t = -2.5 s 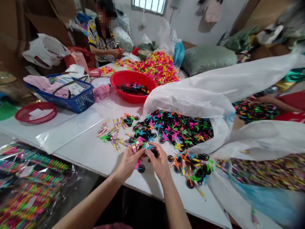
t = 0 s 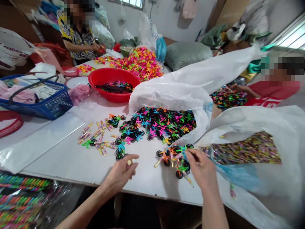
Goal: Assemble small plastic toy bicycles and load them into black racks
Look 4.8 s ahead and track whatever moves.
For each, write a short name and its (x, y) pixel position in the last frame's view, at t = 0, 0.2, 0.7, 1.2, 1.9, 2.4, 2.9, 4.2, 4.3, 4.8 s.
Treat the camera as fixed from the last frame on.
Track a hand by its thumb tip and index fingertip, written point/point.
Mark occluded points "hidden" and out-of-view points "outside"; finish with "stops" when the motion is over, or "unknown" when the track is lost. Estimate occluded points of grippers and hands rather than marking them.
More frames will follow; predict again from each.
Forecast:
pink toy bicycle: hidden hidden (146, 139) (139, 142) (140, 155) (138, 159) (193, 142) stops
bunch of wrapped candy sticks: (129, 163) (137, 171) (128, 139) (119, 142) (128, 155) (126, 162) hidden hidden hidden hidden
bunch of wrapped candy sticks: hidden hidden hidden hidden hidden hidden hidden (117, 156) (120, 151) (132, 141)
left hand: (138, 166)/(141, 160) (138, 172)/(141, 170) (137, 138)/(136, 136) (131, 141)/(128, 135) (131, 155)/(133, 153) (132, 161)/(133, 160) (94, 157)/(94, 153) (121, 155)/(122, 154) (125, 153)/(126, 148) (140, 141)/(138, 138)
right hand: (186, 153)/(185, 153) (177, 134)/(177, 131) (146, 139)/(148, 130) (133, 145)/(133, 146) (136, 151)/(137, 156) (133, 156)/(135, 162) unknown

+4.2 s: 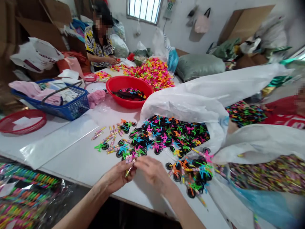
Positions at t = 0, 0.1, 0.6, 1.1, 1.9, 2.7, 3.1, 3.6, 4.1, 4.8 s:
pink toy bicycle with green handlebar: hidden hidden (165, 135) (149, 161) (145, 174) (152, 178) (153, 170) (148, 188) (145, 186) (150, 189)
bunch of wrapped candy sticks: (129, 163) (132, 159) (144, 150) (134, 157) (129, 168) (140, 176) (132, 164) (137, 176) (133, 180) (135, 185)
left hand: (133, 163)/(133, 162) (137, 162)/(137, 156) (153, 151)/(150, 146) (143, 161)/(140, 156) (142, 174)/(141, 172) (149, 177)/(146, 179) (137, 164)/(138, 163) (147, 184)/(144, 183) (144, 185)/(142, 184) (145, 188)/(142, 188)
right hand: (144, 163)/(136, 159) (159, 146)/(154, 141) (162, 134)/(164, 133) (147, 160)/(145, 160) (145, 167)/(147, 174) (152, 172)/(152, 179) (154, 166)/(153, 170) (150, 181)/(151, 186) (146, 182)/(147, 188) (146, 183)/(149, 191)

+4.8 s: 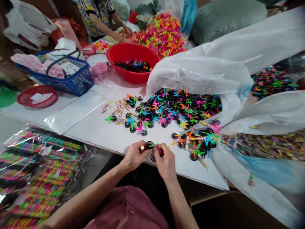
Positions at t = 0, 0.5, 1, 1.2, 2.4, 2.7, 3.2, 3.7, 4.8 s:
pink toy bicycle: hidden hidden (156, 133) (154, 132) (160, 136) (160, 141) (152, 140) (191, 132) (191, 132)
bunch of wrapped candy sticks: (142, 148) (146, 136) (148, 120) (145, 124) (147, 135) (149, 137) (144, 140) hidden hidden
bunch of wrapped candy sticks: hidden hidden hidden hidden hidden hidden (117, 104) (123, 105) (146, 120)
left hand: (152, 149)/(149, 150) (155, 137)/(154, 137) (154, 123)/(154, 121) (152, 127)/(150, 124) (155, 136)/(154, 135) (156, 139)/(154, 138) (148, 141)/(150, 140) (119, 105)/(123, 105) (155, 120)/(152, 121)
right hand: (152, 146)/(155, 152) (174, 126)/(177, 124) (160, 132)/(153, 133) (155, 132)/(152, 131) (160, 134)/(158, 138) (159, 136)/(161, 142) (153, 135)/(155, 141) (165, 141)/(166, 136) (160, 131)/(156, 127)

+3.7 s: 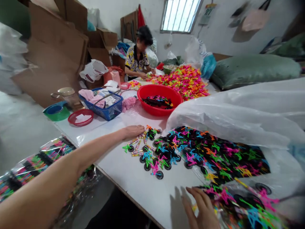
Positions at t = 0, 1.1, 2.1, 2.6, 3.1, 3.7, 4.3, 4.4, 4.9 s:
pink toy bicycle: hidden (171, 174) (175, 189) (179, 195) (236, 202) hidden hidden hidden hidden
blue toy bicycle: hidden hidden hidden hidden hidden (187, 152) (174, 182) (171, 185) (229, 190)
bunch of wrapped candy sticks: (142, 136) (165, 161) (160, 175) (162, 184) (160, 174) (163, 159) (163, 174) (162, 175) (159, 165)
left hand: (138, 135)/(142, 136) (174, 163)/(171, 162) (169, 182)/(166, 183) (171, 188)/(169, 189) (169, 181)/(170, 178) (167, 162)/(167, 161) (166, 178)/(167, 177) (166, 181)/(166, 179) (162, 169)/(163, 168)
right hand: (186, 197)/(187, 189) (180, 181)/(175, 174) (179, 183)/(177, 175) (181, 190)/(180, 183) (232, 188)/(226, 178) (185, 154)/(183, 156) (175, 179)/(174, 184) (175, 182)/(174, 188) (223, 193)/(228, 198)

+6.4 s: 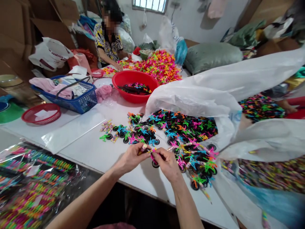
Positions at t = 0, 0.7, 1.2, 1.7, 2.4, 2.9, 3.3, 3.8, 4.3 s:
pink toy bicycle with yellow handlebar: (153, 156) (158, 156) (156, 165) (146, 169) (131, 148) (127, 147) stops
orange toy bicycle: hidden hidden hidden hidden hidden (154, 128) (159, 132) (155, 150) (150, 159)
bunch of wrapped candy sticks: (144, 148) (146, 153) (146, 161) (139, 165) hidden hidden hidden hidden hidden
bunch of wrapped candy sticks: hidden hidden hidden hidden hidden hidden (115, 137) (127, 148) (134, 157)
left hand: (151, 154)/(152, 151) (145, 152)/(150, 152) (151, 162)/(154, 160) (140, 166)/(143, 167) (112, 138)/(118, 139) (116, 133)/(116, 133) (115, 137)/(115, 130) (133, 146)/(134, 143) (144, 158)/(144, 156)
right hand: (153, 153)/(152, 159) (159, 152)/(157, 155) (155, 158)/(155, 164) (148, 162)/(147, 168) (131, 148)/(133, 148) (151, 129)/(154, 127) (154, 132)/(154, 130) (152, 149)/(152, 151) (150, 153)/(149, 158)

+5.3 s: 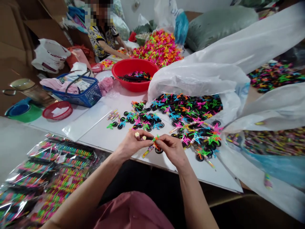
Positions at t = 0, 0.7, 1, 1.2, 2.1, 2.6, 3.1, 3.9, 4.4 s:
orange toy bicycle: (157, 144) (212, 119) hidden hidden hidden hidden hidden hidden hidden
blue toy bicycle: hidden hidden (167, 114) (162, 114) (156, 130) (157, 130) (223, 121) stops
blue and pink toy bicycle: hidden hidden hidden hidden hidden hidden hidden (160, 116) (162, 124)
bunch of wrapped candy sticks: (140, 136) (143, 139) (149, 119) (148, 118) (148, 128) (152, 134) (166, 126) (154, 118) (157, 119)
left hand: (153, 141)/(153, 138) (150, 137)/(150, 132) (155, 121)/(154, 118) (153, 116)/(152, 116) (155, 131)/(154, 130) (155, 134)/(157, 133) (166, 127)/(167, 127) (157, 111)/(158, 115) (164, 124)/(164, 119)
right hand: (157, 140)/(156, 143) (204, 117)/(205, 114) (170, 116)/(169, 111) (163, 116)/(161, 112) (157, 128)/(159, 133) (157, 130)/(159, 135) (182, 110)/(181, 107) (159, 122)/(157, 115) (165, 124)/(163, 121)

